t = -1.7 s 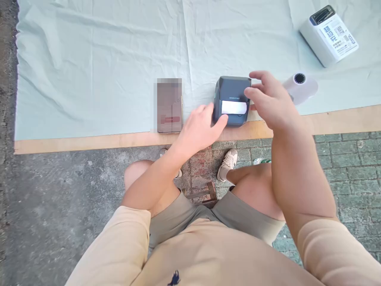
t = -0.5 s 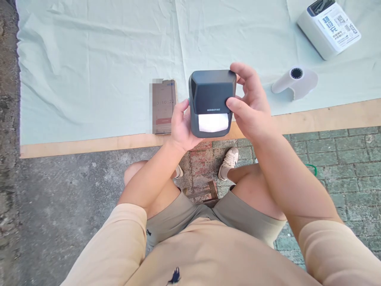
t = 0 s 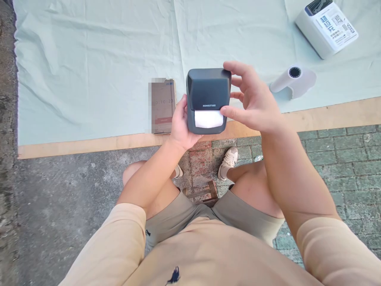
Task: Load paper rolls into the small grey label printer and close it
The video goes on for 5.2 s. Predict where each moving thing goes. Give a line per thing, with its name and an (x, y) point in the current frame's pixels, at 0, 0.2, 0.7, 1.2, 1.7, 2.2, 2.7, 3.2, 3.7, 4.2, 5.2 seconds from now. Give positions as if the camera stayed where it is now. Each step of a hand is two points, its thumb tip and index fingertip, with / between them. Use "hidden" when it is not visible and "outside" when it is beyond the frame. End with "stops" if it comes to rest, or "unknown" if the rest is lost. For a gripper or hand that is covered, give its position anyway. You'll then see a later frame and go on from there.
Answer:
small grey label printer: (208, 101) (209, 99) (211, 98) (207, 97) (202, 93) (204, 93) (205, 93) (208, 97) (207, 96) (209, 97) (209, 104)
white paper roll with narrow core: (209, 119) (209, 98) (210, 104) (231, 67) (239, 82) (239, 87) stops
white paper roll with wide black core: (289, 79) (289, 79) (289, 79) (289, 79) (289, 79) (289, 79) (300, 36) (211, 92) (205, 95) (210, 106) (211, 123)
left hand: (186, 90)/(213, 91) (182, 88)/(214, 92) (187, 93)/(213, 95) (186, 90)/(215, 95) (180, 87)/(211, 93) (181, 88)/(211, 93) (182, 88)/(210, 93) (186, 86)/(209, 93) (185, 86)/(208, 96) (209, 115)/(209, 99) (188, 93)/(206, 95)

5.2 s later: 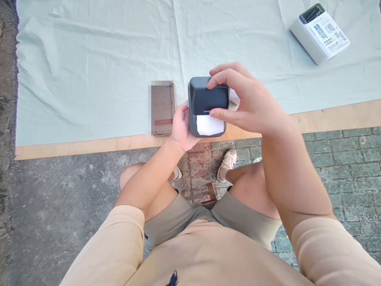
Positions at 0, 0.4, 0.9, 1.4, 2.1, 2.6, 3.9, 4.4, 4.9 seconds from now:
small grey label printer: (208, 106) (209, 107) (209, 107) (214, 101) (214, 102) (209, 98) (213, 102) (208, 98) (213, 100)
white paper roll with narrow core: (234, 98) (234, 98) (234, 98) (234, 98) (234, 98) (234, 98) (219, 97) (208, 104) (213, 108)
white paper roll with wide black core: (210, 125) (209, 124) (209, 123) (214, 105) (241, 85) (279, 81) (278, 88) stops
left hand: (188, 96)/(206, 98) (187, 94)/(207, 97) (187, 96)/(207, 100) (184, 93)/(209, 95) (204, 103)/(209, 97) (190, 92)/(209, 100) (199, 98)/(205, 94) (192, 93)/(207, 100) (211, 123)/(207, 100)
right hand: (215, 114)/(205, 94) (216, 112)/(208, 96) (216, 117)/(208, 94) (247, 59)/(266, 77) (240, 98)/(238, 78) (270, 81)/(285, 79) (217, 104)/(216, 96) (215, 107)/(209, 112) unknown

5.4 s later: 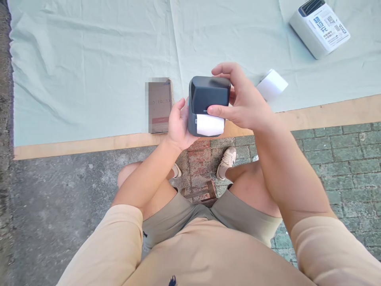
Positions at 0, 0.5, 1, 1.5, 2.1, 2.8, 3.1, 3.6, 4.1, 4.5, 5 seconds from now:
small grey label printer: (209, 106) (207, 103) (206, 96) (212, 100) (205, 94) stops
white paper roll with narrow core: (210, 125) (209, 121) (208, 95) (215, 106) (255, 75) (235, 83) stops
white paper roll with wide black core: (272, 85) (272, 85) (272, 85) (272, 85) (272, 85) (272, 85) (268, 86) (280, 58) (209, 94) (203, 95) (205, 95)
left hand: (185, 93)/(206, 96) (186, 89)/(206, 94) (179, 86)/(207, 92) (190, 91)/(211, 93) (183, 88)/(208, 95) (177, 88)/(205, 90) (179, 88)/(205, 91) (180, 87)/(207, 90) (183, 91)/(206, 93) (183, 89)/(204, 94) (185, 87)/(208, 91)
right hand: (204, 114)/(208, 79) (209, 112)/(207, 76) (229, 68)/(247, 81) (220, 111)/(219, 95) (243, 78)/(245, 61) (232, 94)/(235, 73) (259, 98)/(269, 72) (261, 74)/(280, 44) (209, 94)/(205, 94) (206, 102)/(203, 95) (220, 96)/(206, 93)

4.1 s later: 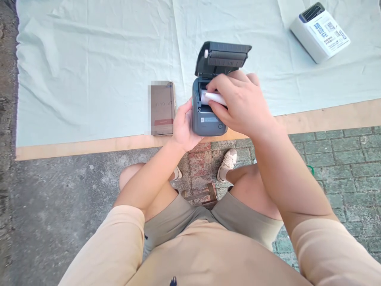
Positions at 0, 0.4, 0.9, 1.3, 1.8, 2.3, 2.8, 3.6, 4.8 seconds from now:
left hand: (186, 94)/(208, 95) (186, 91)/(207, 97) (188, 90)/(210, 94) (197, 96)/(208, 96) (194, 90)/(211, 92) (192, 90)/(211, 91) (197, 93)/(212, 100) (207, 107)/(209, 98) (204, 99)/(206, 93)
right hand: (211, 97)/(208, 97) (209, 105)/(205, 98) (222, 99)/(208, 96) (215, 97)/(207, 95) (214, 97)/(211, 94) (219, 100)/(216, 104) (217, 102)/(218, 104) (241, 76)/(230, 100) (209, 110)/(204, 116)

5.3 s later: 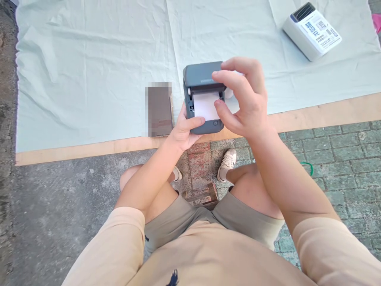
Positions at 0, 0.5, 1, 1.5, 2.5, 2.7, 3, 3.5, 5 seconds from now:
small grey label printer: (204, 98) (210, 108) (206, 105) (213, 101) (208, 96) stops
white paper roll with narrow core: (229, 92) (229, 92) (229, 92) (229, 92) (229, 92) (229, 92) (229, 92) (237, 79) (207, 96)
white paper roll with wide black core: (206, 106) (209, 123) (206, 118) (216, 102) (291, 69) (284, 73) (283, 78) stops
left hand: (210, 116)/(204, 97) (183, 91)/(205, 95) (189, 91)/(204, 92) (184, 91)/(206, 94) (191, 94)/(206, 100) (193, 93)/(206, 100) (192, 94)/(205, 100) (192, 94)/(206, 99) (190, 91)/(207, 95)

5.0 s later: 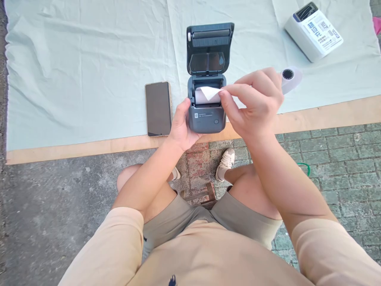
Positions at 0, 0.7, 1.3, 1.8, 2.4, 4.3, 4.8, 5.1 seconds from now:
small grey label printer: (207, 96) (210, 96) (211, 103) (210, 104) (215, 98) (211, 97) (215, 98) (212, 100)
white paper roll with narrow core: (208, 95) (211, 104) (213, 119) (211, 121) (214, 104) (246, 87) hidden hidden
white paper roll with wide black core: (287, 79) (287, 79) (287, 79) (287, 79) (287, 79) (285, 78) (221, 92) (210, 96)
left hand: (190, 90)/(208, 95) (214, 121)/(204, 98) (215, 125)/(205, 98) (190, 94)/(208, 94) (189, 91)/(209, 94) (182, 88)/(205, 95) (189, 93)/(208, 96) (190, 89)/(208, 98)
right hand: (219, 89)/(212, 96) (237, 85)/(249, 55) (222, 84)/(229, 62) (211, 96)/(215, 74) (233, 65)/(225, 82) (271, 80)/(301, 64) (216, 97)/(208, 94) (209, 96)/(212, 108)

